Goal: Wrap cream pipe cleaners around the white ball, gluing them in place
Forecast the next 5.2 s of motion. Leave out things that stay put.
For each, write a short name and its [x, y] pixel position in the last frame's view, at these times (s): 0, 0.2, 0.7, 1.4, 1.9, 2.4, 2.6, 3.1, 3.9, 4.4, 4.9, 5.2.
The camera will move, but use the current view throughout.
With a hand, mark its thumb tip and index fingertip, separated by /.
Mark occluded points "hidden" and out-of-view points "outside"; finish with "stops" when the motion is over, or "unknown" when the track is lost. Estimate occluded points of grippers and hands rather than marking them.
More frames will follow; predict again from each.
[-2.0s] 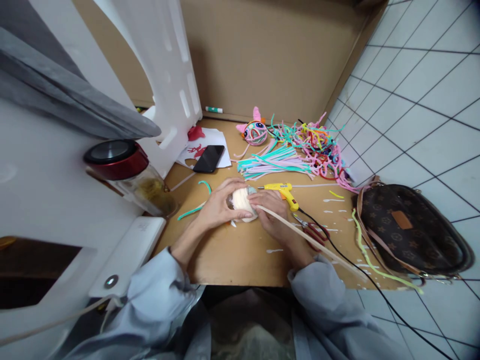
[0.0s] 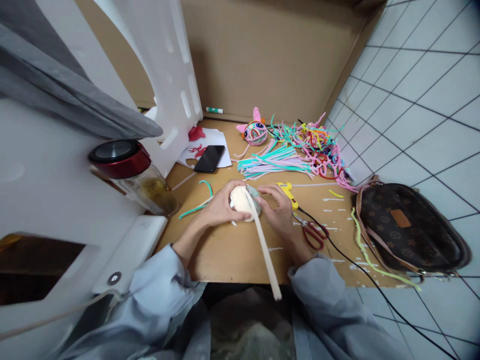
cream pipe cleaner: [263, 242] [263, 200] [234, 179] [242, 184] [229, 182] [227, 178] [227, 180] [230, 186] [231, 185] [229, 183] [229, 186] [233, 188]
yellow hot glue gun: [287, 191] [287, 191] [282, 190] [290, 176] [278, 181] [276, 181] [276, 182] [277, 182] [277, 182] [277, 182] [285, 180] [282, 192]
right hand: [259, 197]/[256, 193] [266, 192]/[263, 190] [277, 197]/[289, 194] [282, 187]/[290, 183] [278, 193]/[283, 190] [278, 193]/[282, 192] [279, 194]/[282, 191] [279, 194]/[282, 192] [281, 194]/[283, 194] [281, 193]/[283, 192] [282, 191]/[287, 188] [282, 198]/[289, 194]

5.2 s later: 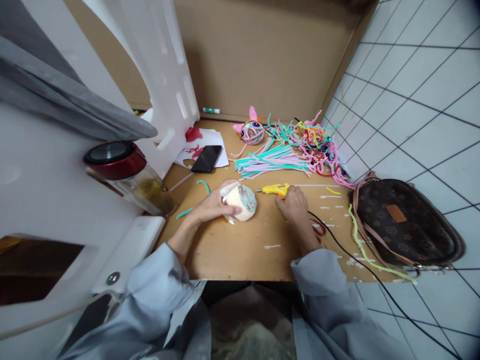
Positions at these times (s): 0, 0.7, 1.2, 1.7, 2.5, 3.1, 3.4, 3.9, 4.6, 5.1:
cream pipe cleaner: [229, 187] [274, 177] [282, 216] [280, 221] [276, 223] [273, 227] [273, 228] [274, 224] stops
right hand: [279, 196]/[286, 192] [251, 183]/[244, 189] [258, 199]/[248, 201] [256, 202]/[249, 205] [253, 207]/[243, 209] [251, 209]/[243, 209] [249, 210]/[242, 211] [251, 207]/[243, 209] [251, 206]/[244, 208] [253, 204]/[245, 207]

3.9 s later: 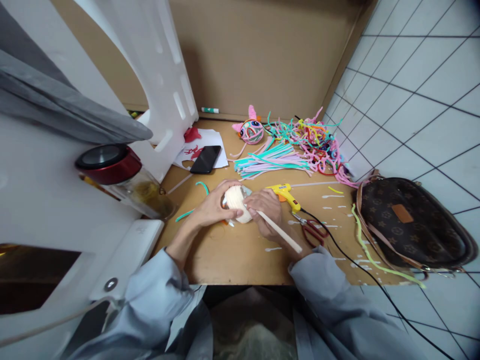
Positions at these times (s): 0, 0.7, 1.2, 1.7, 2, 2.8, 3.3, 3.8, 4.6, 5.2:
cream pipe cleaner: [275, 227] [275, 227] [276, 224] [277, 222] [278, 221] [284, 219] [283, 225] [282, 226] [283, 225] [249, 246]
left hand: [243, 212]/[243, 187] [242, 212]/[239, 190] [244, 210]/[242, 187] [243, 209]/[244, 192] [250, 222]/[244, 192] [247, 215]/[243, 191] stops
right hand: [251, 210]/[243, 212] [251, 209]/[244, 210] [253, 206]/[245, 210] [252, 205]/[245, 209] [253, 205]/[245, 206] [254, 203]/[249, 203] [253, 201]/[245, 204] [252, 202]/[245, 205] [250, 202]/[243, 205] [247, 205]/[242, 199]

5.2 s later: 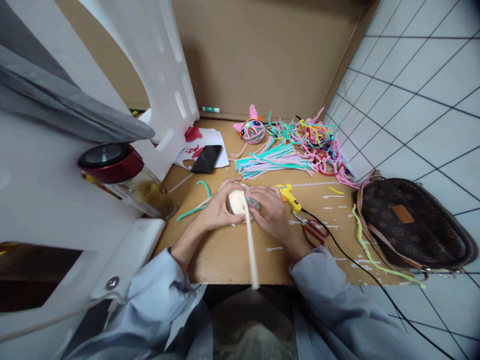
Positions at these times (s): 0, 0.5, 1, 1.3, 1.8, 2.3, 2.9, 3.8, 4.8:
cream pipe cleaner: [251, 245] [206, 250] [232, 250] [244, 240] [240, 204] [231, 191] [226, 199] [223, 201] [223, 202]
yellow hot glue gun: [287, 193] [287, 193] [287, 193] [287, 193] [281, 191] [283, 176] [275, 179] stops
left hand: [248, 217]/[245, 193] [243, 226]/[242, 193] [248, 227]/[247, 198] [247, 218]/[242, 192] [242, 207]/[235, 185] [241, 204]/[234, 185] [241, 207]/[234, 186] stops
right hand: [248, 204]/[244, 199] [266, 185]/[255, 190] [262, 190]/[245, 194] [277, 178]/[266, 179] [275, 196]/[289, 191] [282, 185]/[290, 178] [271, 187]/[277, 178] stops

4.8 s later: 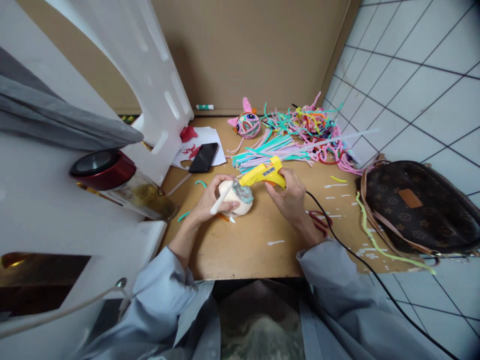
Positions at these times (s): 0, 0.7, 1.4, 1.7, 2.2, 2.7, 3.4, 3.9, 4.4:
cream pipe cleaner: [221, 200] [221, 201] [223, 202] [222, 202] [223, 203] [223, 203] [223, 197] [225, 197] [270, 202]
yellow hot glue gun: [265, 173] [264, 173] [265, 173] [265, 174] [265, 174] [267, 174] [279, 183] [284, 186] [284, 186]
right hand: [268, 182]/[272, 175] [268, 182]/[273, 176] [269, 182]/[273, 175] [270, 182]/[274, 176] [270, 182]/[274, 176] [269, 182]/[275, 175] [282, 188]/[291, 183] [227, 192]/[220, 195] [254, 195]/[244, 199]

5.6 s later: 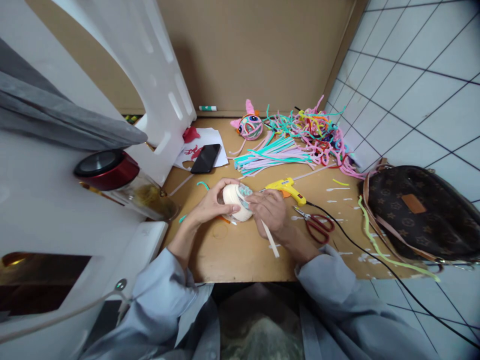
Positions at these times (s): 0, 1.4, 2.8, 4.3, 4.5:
cream pipe cleaner: [267, 232] [263, 238] [263, 243] [251, 236] [250, 237]
right hand: [256, 208]/[245, 213] [249, 213]/[244, 215] [247, 212]/[242, 215] [250, 208]/[237, 198] [249, 208]/[236, 198]

